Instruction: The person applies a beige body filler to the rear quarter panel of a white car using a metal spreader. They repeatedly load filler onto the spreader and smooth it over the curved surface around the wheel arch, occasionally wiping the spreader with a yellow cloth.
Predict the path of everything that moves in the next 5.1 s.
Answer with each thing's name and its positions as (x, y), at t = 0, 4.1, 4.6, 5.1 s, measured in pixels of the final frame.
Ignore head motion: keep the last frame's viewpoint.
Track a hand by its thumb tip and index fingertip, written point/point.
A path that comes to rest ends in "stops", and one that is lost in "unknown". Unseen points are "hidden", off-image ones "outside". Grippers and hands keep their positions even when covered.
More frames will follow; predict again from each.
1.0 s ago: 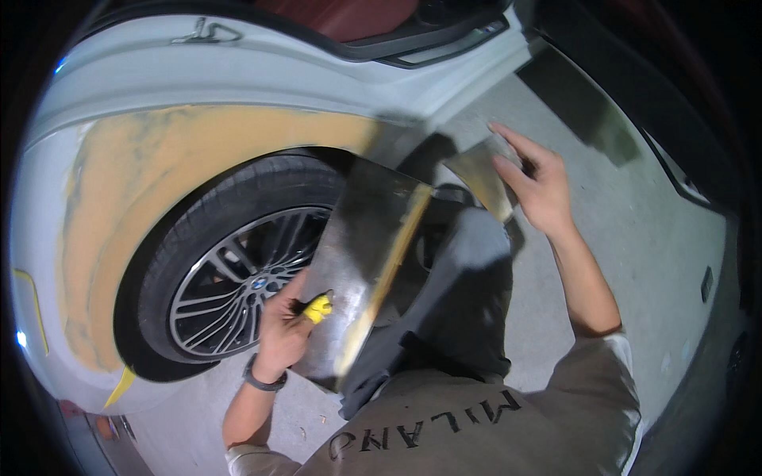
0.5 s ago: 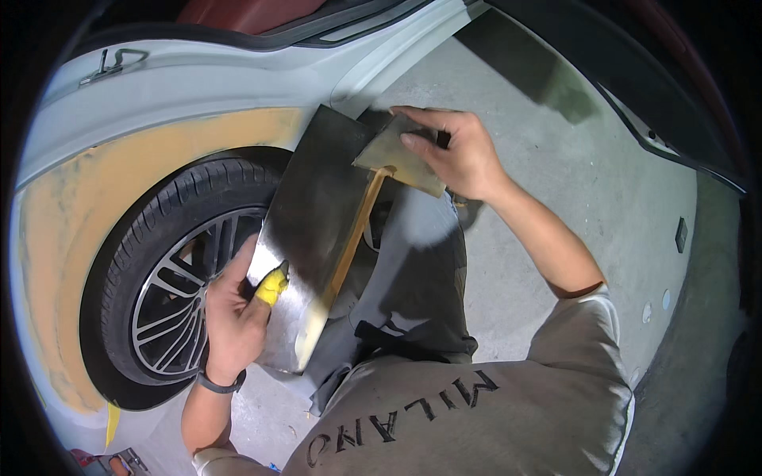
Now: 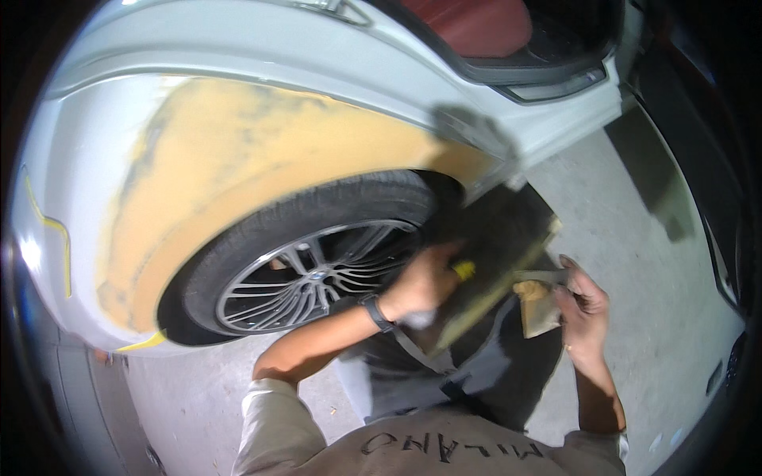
large wide steel filler blade: (482, 268) hidden (318, 465) (333, 457)
small olive-grey filler spreader: (542, 300) outside outside outside

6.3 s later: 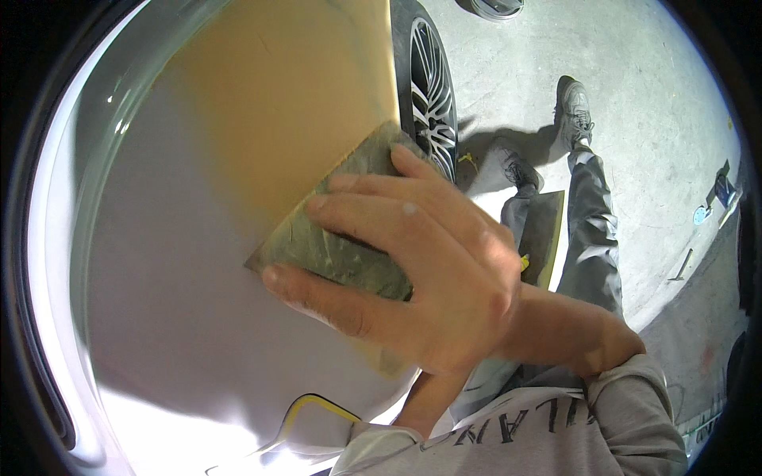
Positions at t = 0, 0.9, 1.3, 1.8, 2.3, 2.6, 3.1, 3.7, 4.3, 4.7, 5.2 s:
large wide steel filler blade: (542, 242) (545, 193) (512, 288) (525, 246) (524, 265) (524, 285) (541, 202) (537, 226) (533, 280) (488, 249) (519, 244)
small olive-grey filler spreader: (345, 226) (575, 245) (423, 132) (286, 98) (286, 97) (285, 96) (341, 169) (378, 247) (560, 230) (555, 176) (406, 272)
left hand: (511, 268)/(519, 258) (529, 234)/(539, 206) (505, 235)/(519, 230) (516, 249)/(523, 246) (513, 247)/(521, 245) (511, 248)/(519, 244) (508, 257)/(516, 253) (508, 265)/(516, 261) (525, 254)/(537, 245) (483, 268)/(504, 246) (498, 275)/(507, 269)
right hand: (340, 305)/(303, 274) (567, 303)/(551, 293) (440, 196)/(407, 177) (314, 173)/(261, 154) (314, 156)/(261, 129) (283, 160)/(249, 137) (329, 232)/(317, 204) (363, 315)/(343, 288) (545, 272)/(534, 252) (566, 201)/(545, 181) (410, 292)/(377, 290)

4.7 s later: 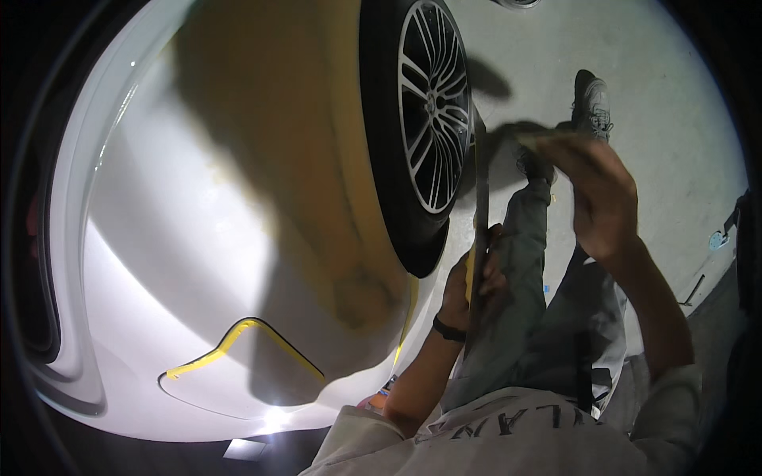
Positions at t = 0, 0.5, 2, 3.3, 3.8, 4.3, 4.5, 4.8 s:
large wide steel filler blade: (479, 232) (516, 240) (700, 97) (560, 4) outside hidden hidden hidden
small olive-grey filler spreader: (542, 143) (361, 231) hidden outside outside (587, 24) outside outside
left hand: (471, 251)/(497, 231) (494, 265)/(504, 261) (667, 129)/(660, 111) (549, 84)/(523, 59) (527, 36)/(497, 13) outside outside outside
right hand: (557, 175)/(527, 146) (369, 257)/(324, 244) unknown

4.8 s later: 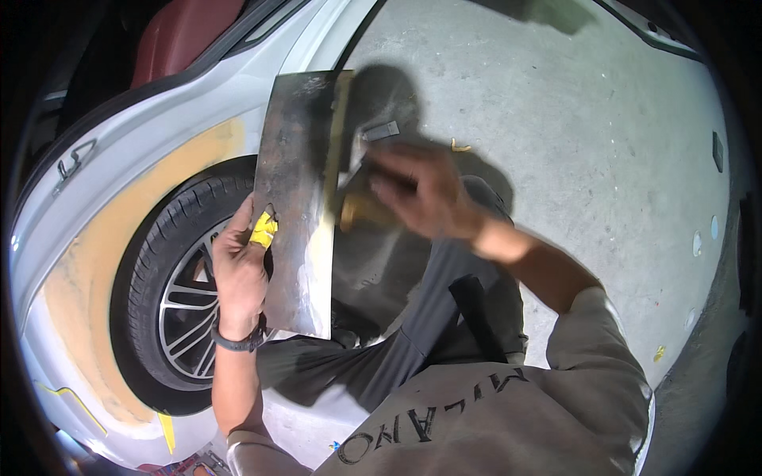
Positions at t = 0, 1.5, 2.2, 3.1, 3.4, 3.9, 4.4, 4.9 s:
small olive-grey filler spreader: (375, 194) (403, 185) (422, 176) (279, 308) (257, 318) (216, 362) (217, 415) (226, 439)
medium rectangular steel filler blade: (371, 192) (371, 192) (362, 207) (192, 408) (185, 425) (152, 454) (156, 459) (170, 436)
left hand: (266, 236)/(267, 194) (308, 239)/(319, 228) (390, 208)/(385, 206) (271, 339)/(266, 323) (248, 370)/(248, 351) (216, 393)/(212, 380) (205, 413)/(183, 395) (227, 395)/(213, 372)
right hand: (376, 183)/(365, 145) (413, 181)/(413, 148) (435, 177)/(437, 147) (297, 313)/(285, 322) (253, 326)/(241, 290) (209, 367)/(195, 331) (236, 424)/(209, 419) (243, 448)/(228, 447)

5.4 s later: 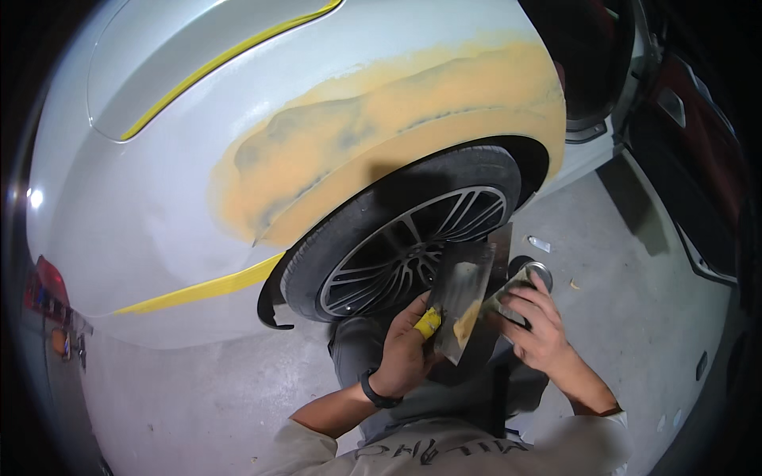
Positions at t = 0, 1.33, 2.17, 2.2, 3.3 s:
small olive-grey filler spreader: (512, 294) (542, 326) (513, 329) (512, 329) (612, 310)
medium rectangular steel filler blade: (458, 300) (552, 291) (455, 323) (451, 323) hidden
left hand: (434, 321)/(451, 292) (402, 151)/(360, 55) (298, 172)/(325, 83) (293, 186)/(308, 95) (536, 348)/(542, 332)
right hand: (506, 329)/(494, 317) (525, 283)/(523, 304) (487, 285)/(491, 309) (487, 284)/(491, 308) (619, 293)/(599, 274)

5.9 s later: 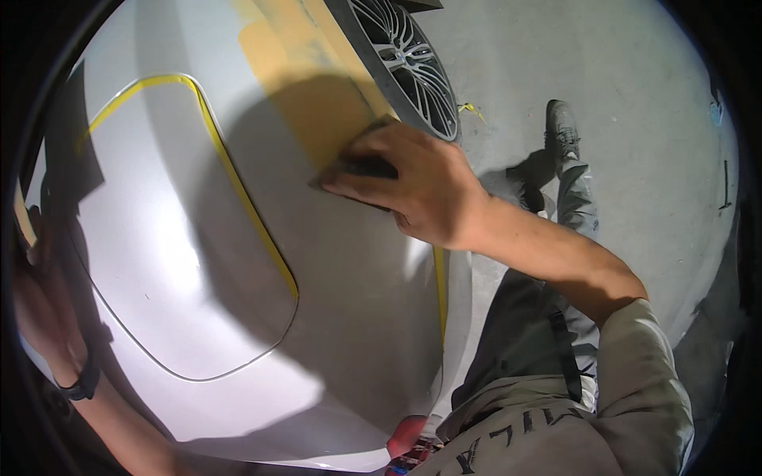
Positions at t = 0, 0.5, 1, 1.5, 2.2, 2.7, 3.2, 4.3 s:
small olive-grey filler spreader: (355, 161) (253, 35) (263, 93) (360, 170) (294, 21) (242, 51) (350, 166) (237, 19)
right hand: (380, 187)/(332, 186) (281, 34)/(254, 41) (303, 90)/(280, 89) (350, 211)/(329, 204) (317, 19)/(284, 25) (266, 38)/(252, 47) (350, 198)/(328, 187) outside/(243, 12)

